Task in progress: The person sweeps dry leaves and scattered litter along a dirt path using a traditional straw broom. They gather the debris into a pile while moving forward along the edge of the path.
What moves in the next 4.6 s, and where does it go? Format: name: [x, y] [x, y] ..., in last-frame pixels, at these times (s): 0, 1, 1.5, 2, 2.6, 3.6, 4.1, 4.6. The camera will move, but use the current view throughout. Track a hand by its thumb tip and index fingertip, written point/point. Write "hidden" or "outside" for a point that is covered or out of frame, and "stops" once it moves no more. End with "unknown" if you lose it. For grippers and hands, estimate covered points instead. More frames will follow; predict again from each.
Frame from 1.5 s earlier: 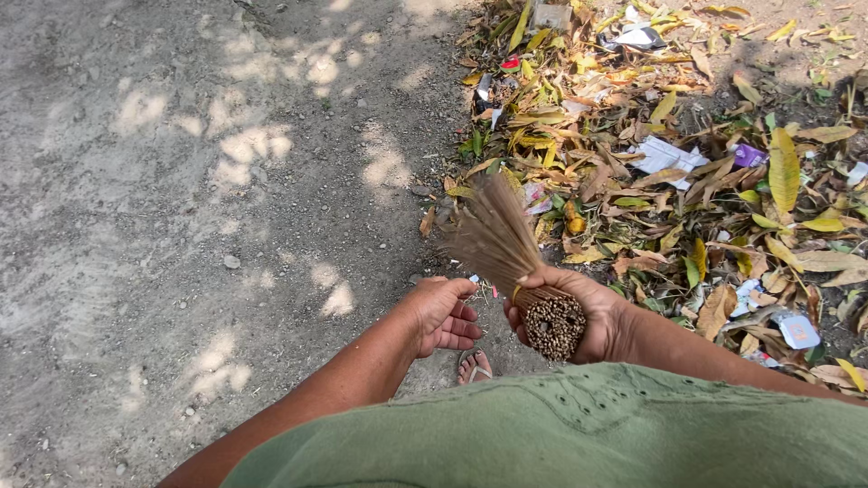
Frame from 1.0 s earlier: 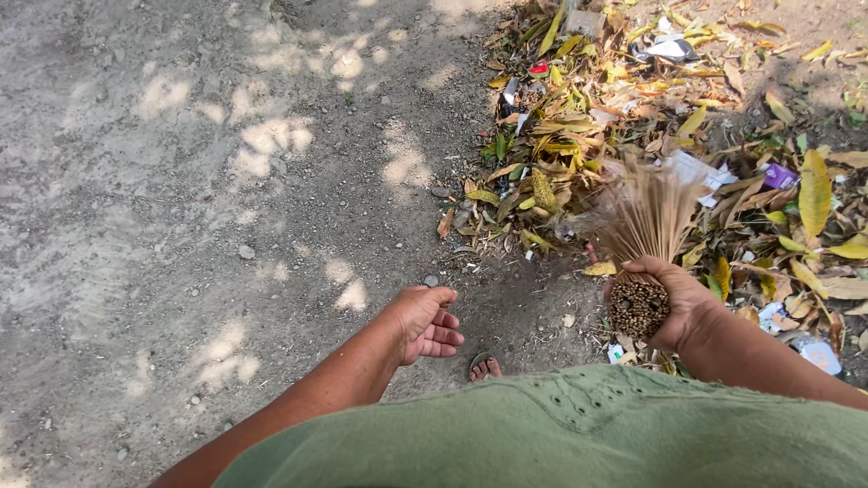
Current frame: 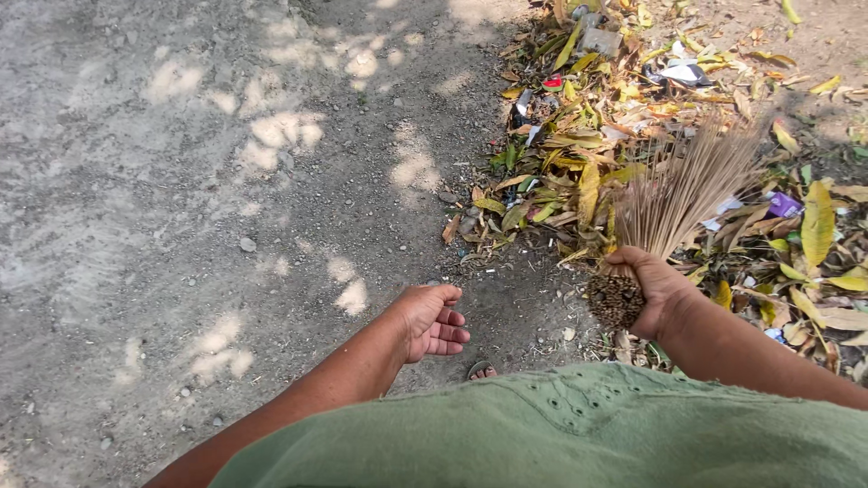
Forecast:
straw stick broom: [658, 224] [655, 162] [531, 212] [583, 147] [636, 149] [504, 138] [462, 95] [532, 79]
pile of dry leaves and litter: [692, 197] [705, 128] [672, 126] [696, 110] [684, 110] [604, 64] [604, 64] [585, 58]
left hand: [459, 293]/[457, 302] [502, 233]/[497, 241] [472, 228]/[469, 239] [485, 225]/[482, 237] [485, 205]/[482, 215] [419, 131]/[417, 145] [413, 125]/[413, 137] [391, 141]/[389, 152]
right hand: [606, 255]/[605, 263] [599, 203]/[601, 209] [545, 208]/[536, 226] [555, 187]/[553, 195] [626, 159]/[621, 168] [516, 138]/[508, 150] [471, 101]/[461, 116] [514, 110]/[510, 117]

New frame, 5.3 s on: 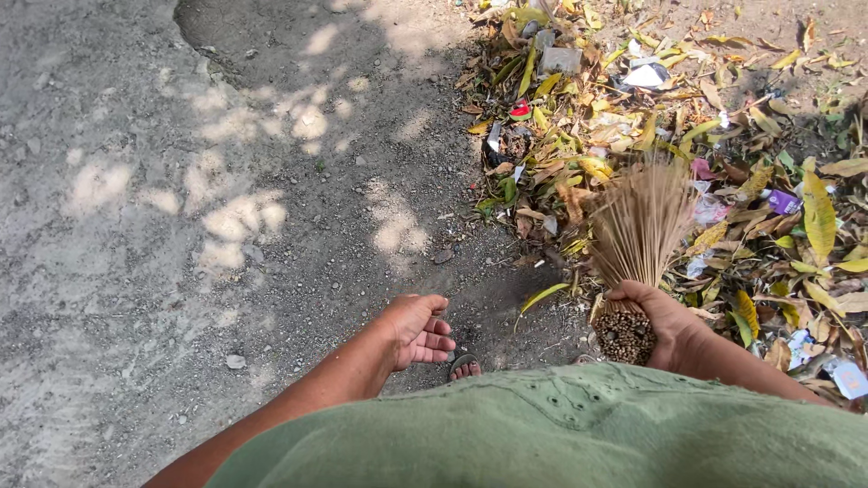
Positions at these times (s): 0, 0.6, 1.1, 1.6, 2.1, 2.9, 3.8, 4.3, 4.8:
straw stick broom: [633, 258] [624, 262] [621, 309] [528, 263] [449, 260] [539, 131] [559, 120] [685, 93] [626, 42]
pile of dry leaves and litter: [678, 197] [678, 202] [663, 202] [663, 202] [663, 202] [651, 75] [649, 74] [671, 81] [728, 21]
left hand: [446, 303]/[445, 311] [444, 302]/[441, 307] [465, 295]/[460, 297] [451, 308]/[448, 311] [393, 313]/[399, 321] [465, 225]/[455, 233] [455, 234]/[449, 243] [495, 178]/[491, 189] [576, 127]/[577, 147]
right hand: [608, 295]/[604, 307] [607, 276]/[604, 284] [644, 312]/[631, 322] [534, 283]/[528, 292] [471, 246]/[460, 270] [529, 159]/[524, 170] [562, 142]/[549, 158] [692, 93]/[685, 109] [614, 62]/[603, 83]

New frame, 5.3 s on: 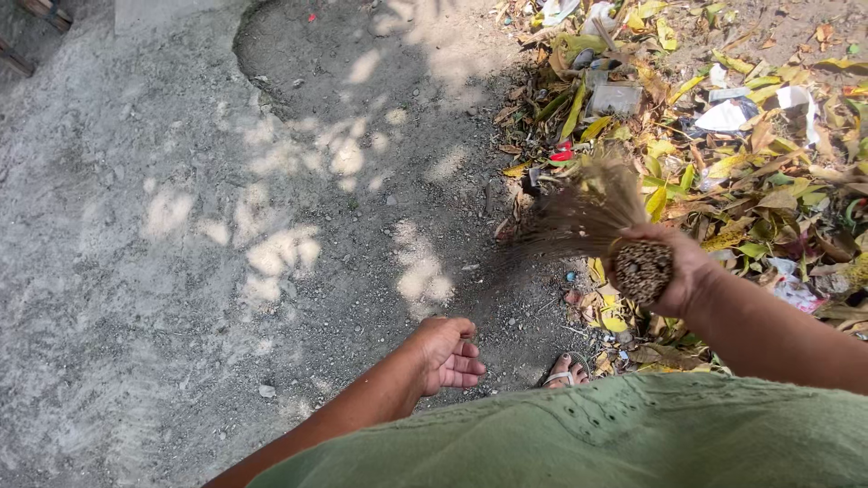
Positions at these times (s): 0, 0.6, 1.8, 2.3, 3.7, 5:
straw stick broom: [610, 230] [614, 173] [540, 62] [633, 19] [633, 317] [729, 191]
pile of dry leaves and litter: [698, 210] [764, 204] [764, 204] [726, 155] [815, 210] [819, 267]
left hand: [472, 329]/[472, 334] [599, 208]/[622, 249] [549, 77]/[553, 90] outside/[649, 12] [647, 307]/[621, 299] [667, 236]/[656, 235]
right hand: [624, 232]/[621, 239] [597, 185]/[569, 218] [609, 133]/[601, 150] [665, 181]/[653, 201] [667, 414]/[649, 416] [663, 444]/[644, 444]

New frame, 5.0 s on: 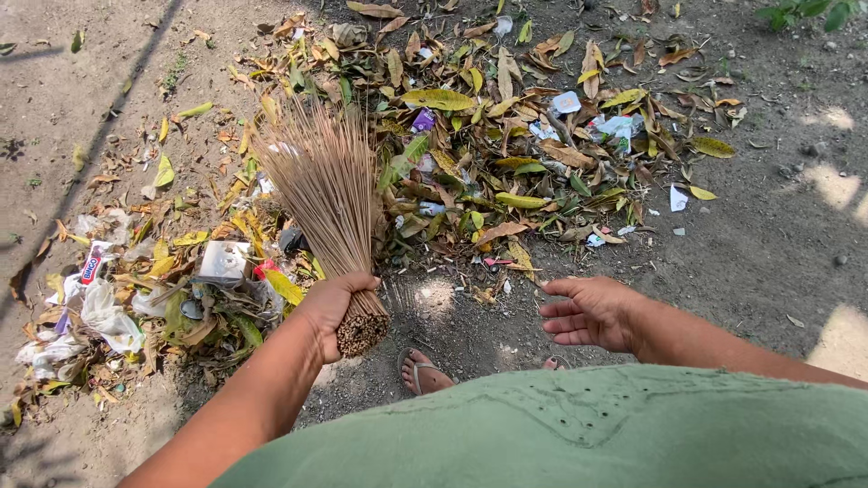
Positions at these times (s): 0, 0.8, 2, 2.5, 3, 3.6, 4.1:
straw stick broom: [339, 237] [465, 227] [549, 200] [639, 263] [644, 189] [650, 174] [727, 145]
pile of dry leaves and litter: [400, 190] [430, 182] [497, 161] [531, 150] [569, 132] [551, 91] [420, 145]
left hand: [374, 279]/[372, 287] [478, 257]/[478, 272] [571, 247]/[569, 257] [631, 236]/[630, 251] [660, 223]/[655, 234] [657, 181]/[654, 192] [731, 165]/[728, 180]
right hand: [544, 286]/[548, 295] [604, 303]/[603, 314] [685, 290]/[677, 305] [724, 285]/[715, 297] [737, 285]/[726, 297] [801, 259]/[789, 274] [767, 197]/[755, 214]

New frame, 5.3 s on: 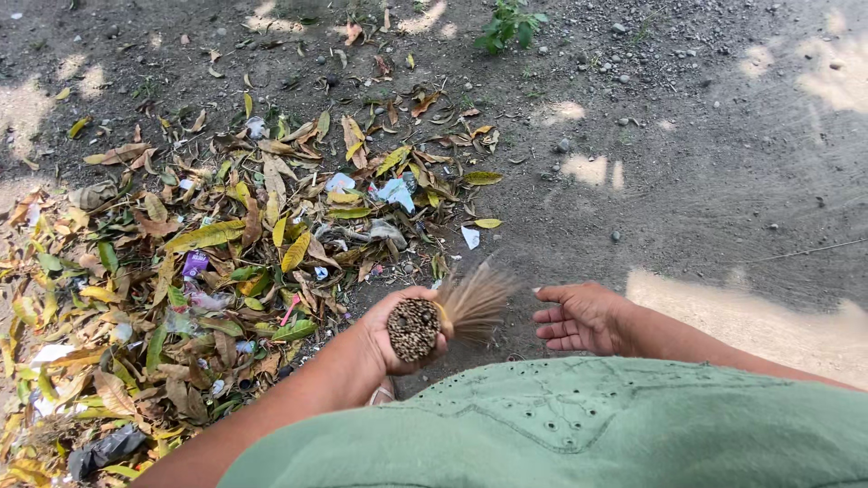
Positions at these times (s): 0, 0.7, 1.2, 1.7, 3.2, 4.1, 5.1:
straw stick broom: [445, 314] [492, 274] [363, 175] [539, 234] [401, 45] [379, 32] outside
pile of dry leaves and litter: [217, 285] [217, 285] [294, 226] [296, 189] [270, 50] [244, 38] outside
left hand: [436, 293]/[434, 311] [485, 278]/[490, 295] [421, 221]/[419, 226] [525, 222]/[529, 237] [422, 71]/[424, 80] [399, 42]/[404, 53] outside
right hand: [538, 294]/[541, 302] [560, 268]/[562, 282] [603, 267]/[601, 285] [587, 227]/[581, 245] [543, 157]/[547, 173] [510, 127]/[513, 146] [595, 29]/[594, 48]

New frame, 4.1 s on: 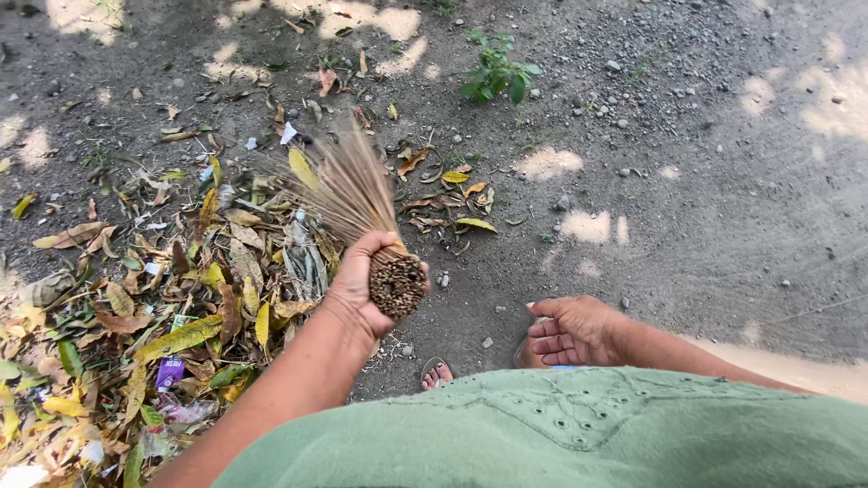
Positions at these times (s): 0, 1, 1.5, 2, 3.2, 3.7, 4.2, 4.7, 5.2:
straw stick broom: [369, 224] [492, 126] [567, 146] [545, 93] [541, 21] [660, 95] [604, 29] [572, 27] outside
pile of dry leaves and litter: [190, 312] [330, 180] [370, 161] [327, 181] [270, 185] stops
left hand: [395, 235]/[401, 243] [511, 142]/[515, 154] [558, 129]/[565, 140] [557, 97]/[563, 110] [547, 19]/[556, 33] [657, 85]/[661, 95] [611, 23]/[624, 34] [564, 10]/[577, 18] outside
right hand: [530, 309]/[533, 319] [623, 173]/[619, 188] [657, 156]/[652, 173] [632, 147]/[626, 163] [605, 82]/[600, 99] [688, 152]/[683, 172] [652, 129]/[649, 147] [620, 81]/[619, 98] [568, 61]/[566, 81]

